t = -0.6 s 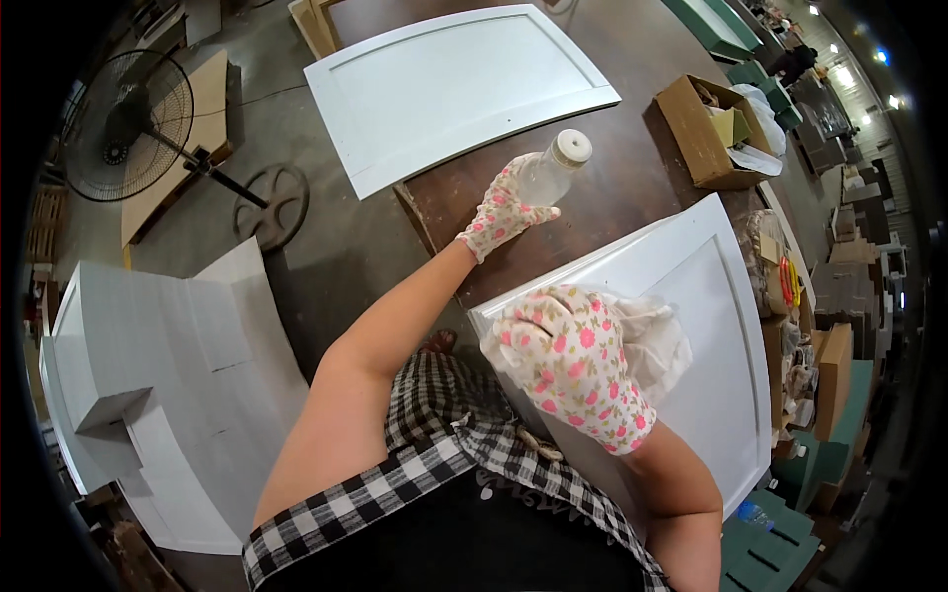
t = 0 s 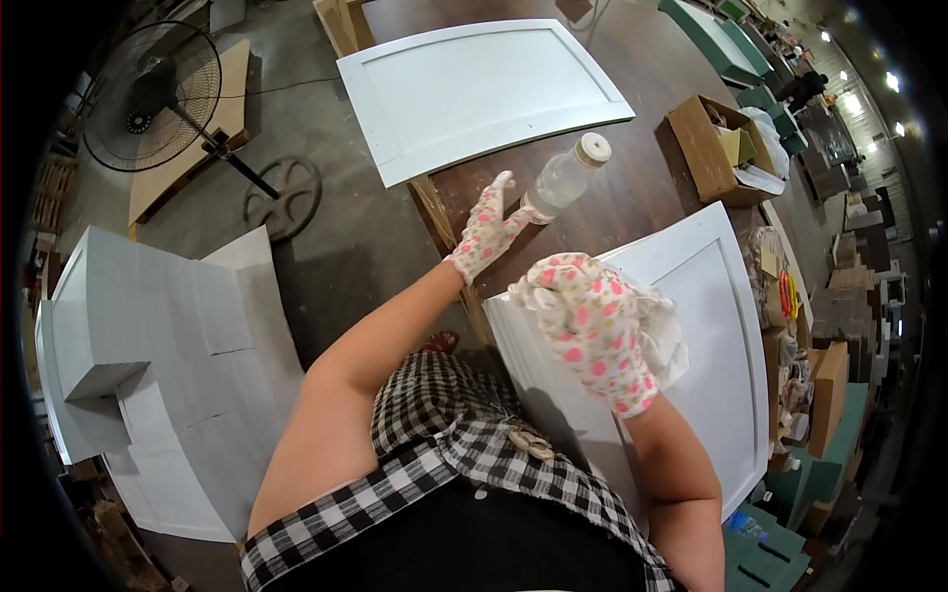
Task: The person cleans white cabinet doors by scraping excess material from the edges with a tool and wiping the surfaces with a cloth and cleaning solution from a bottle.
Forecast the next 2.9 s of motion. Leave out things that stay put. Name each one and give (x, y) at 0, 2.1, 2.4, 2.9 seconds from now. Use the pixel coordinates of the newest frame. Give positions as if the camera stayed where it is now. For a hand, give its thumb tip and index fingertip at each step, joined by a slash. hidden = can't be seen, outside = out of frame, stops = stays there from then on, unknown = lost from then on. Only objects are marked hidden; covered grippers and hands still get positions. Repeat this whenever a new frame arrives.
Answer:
white cleaning cloth: (652, 329) (722, 262) (698, 251) (728, 268)
white cabinet door: (690, 370) (670, 349) (669, 344) (685, 357)
left hand: (531, 216)/(507, 175) (552, 342)/(566, 290) (536, 356)/(562, 296) (533, 357)/(565, 294)
right hand: (539, 308)/(535, 302) (723, 206)/(720, 210) (709, 246)/(719, 223) (702, 219)/(699, 214)

